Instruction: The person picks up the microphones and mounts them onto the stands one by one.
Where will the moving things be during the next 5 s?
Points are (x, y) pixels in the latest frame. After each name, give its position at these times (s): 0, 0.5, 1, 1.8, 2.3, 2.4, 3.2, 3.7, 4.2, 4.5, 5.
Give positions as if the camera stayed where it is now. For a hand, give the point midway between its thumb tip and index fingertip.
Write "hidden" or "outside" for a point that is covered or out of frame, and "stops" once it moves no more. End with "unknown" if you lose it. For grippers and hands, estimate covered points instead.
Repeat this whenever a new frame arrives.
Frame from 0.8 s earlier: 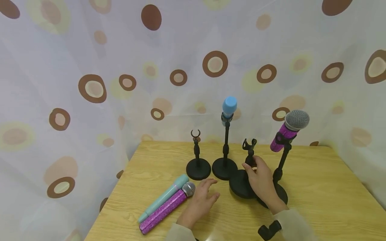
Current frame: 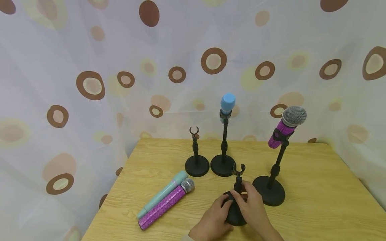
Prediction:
glittery purple microphone: (166, 204) (166, 204) (166, 204) (168, 207) (172, 208) (173, 208) (184, 204) (195, 185) (205, 173) (209, 167) (219, 160)
left hand: (236, 209) (227, 211) (202, 196) (184, 194) (187, 197) (188, 197) (196, 197) (204, 180) (211, 168) (216, 163) (225, 156)
right hand: (236, 184) (237, 208) (236, 206) unknown

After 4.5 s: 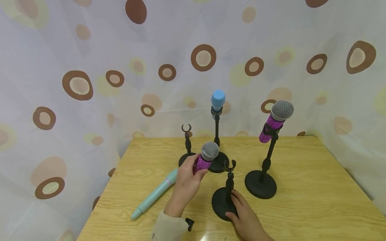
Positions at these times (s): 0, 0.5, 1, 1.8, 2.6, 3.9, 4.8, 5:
glittery purple microphone: (202, 164) (212, 157) (220, 153) (226, 152) (229, 155) stops
left hand: (209, 160) (217, 152) (225, 148) (234, 148) (236, 152) (232, 157) (234, 159) (235, 159)

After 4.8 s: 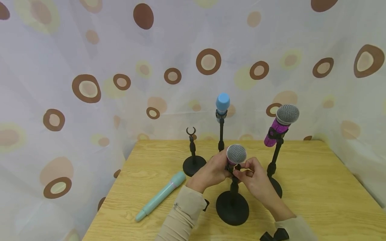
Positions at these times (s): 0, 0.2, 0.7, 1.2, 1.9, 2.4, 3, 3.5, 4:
left hand: (238, 162) (239, 163) (240, 163) (240, 162) (237, 163) (238, 165) (240, 165) (234, 170) (244, 181)
right hand: (242, 167) (243, 169) (240, 168) (237, 166) (238, 170) (239, 171) (237, 194) (236, 201) (236, 200)

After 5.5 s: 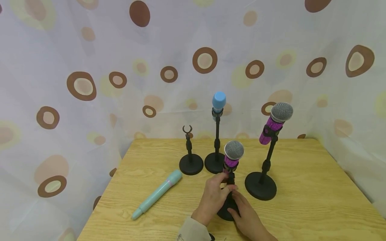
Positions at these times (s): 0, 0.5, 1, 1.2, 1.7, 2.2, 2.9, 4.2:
glittery purple microphone: (232, 161) (232, 161) (232, 161) (231, 161) (232, 158) (232, 155) (232, 148) (233, 145)
left hand: (239, 180) (239, 179) (240, 177) (238, 175) (238, 173) (239, 171) (240, 166) (240, 163)
right hand: (232, 198) (232, 197) (232, 197) (232, 198) (232, 198) (232, 198) (232, 198) (232, 181)

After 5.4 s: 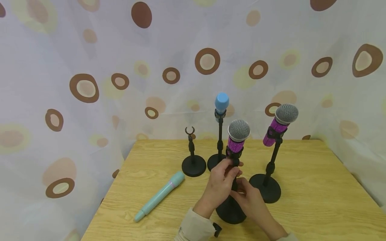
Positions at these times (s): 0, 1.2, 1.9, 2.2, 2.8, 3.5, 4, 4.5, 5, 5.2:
black microphone stand with forked clip: (235, 184) (235, 183) (234, 183) (234, 183) (234, 182) (234, 182) (233, 183) (234, 182) (233, 177) (233, 175)
glittery purple microphone: (236, 144) (237, 144) (236, 144) (236, 144) (235, 143) (236, 144) (236, 144) (236, 144) (235, 137) (235, 135)
left hand: (243, 165) (244, 182) (244, 182) (246, 181) (244, 181) (244, 181) (240, 184) (238, 181) (236, 173) (237, 171)
right hand: (234, 184) (235, 192) (233, 193) (235, 192) (234, 192) (234, 193) (233, 194) (233, 192) (233, 187) (233, 185)

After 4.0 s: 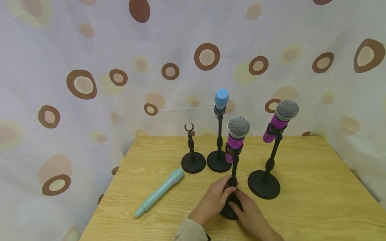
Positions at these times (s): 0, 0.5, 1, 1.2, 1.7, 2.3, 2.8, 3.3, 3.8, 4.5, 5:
black microphone stand with forked clip: (233, 180) (233, 179) (232, 174) (233, 172) (235, 165) (242, 155) (244, 147) (246, 144) (247, 141) stops
glittery purple microphone: (235, 141) (236, 141) (234, 134) (235, 132) (238, 125) (248, 114) (248, 109) (247, 108) (249, 104) (255, 105) (255, 106)
left hand: (240, 181) (237, 178) (236, 170) (236, 168) (239, 161) (235, 160) (210, 156) (197, 152) (195, 151) (197, 150) (198, 153)
right hand: (233, 191) (232, 189) (232, 184) (233, 182) (235, 174) (242, 165) (244, 155) (246, 151) (248, 148) (248, 150) (246, 156)

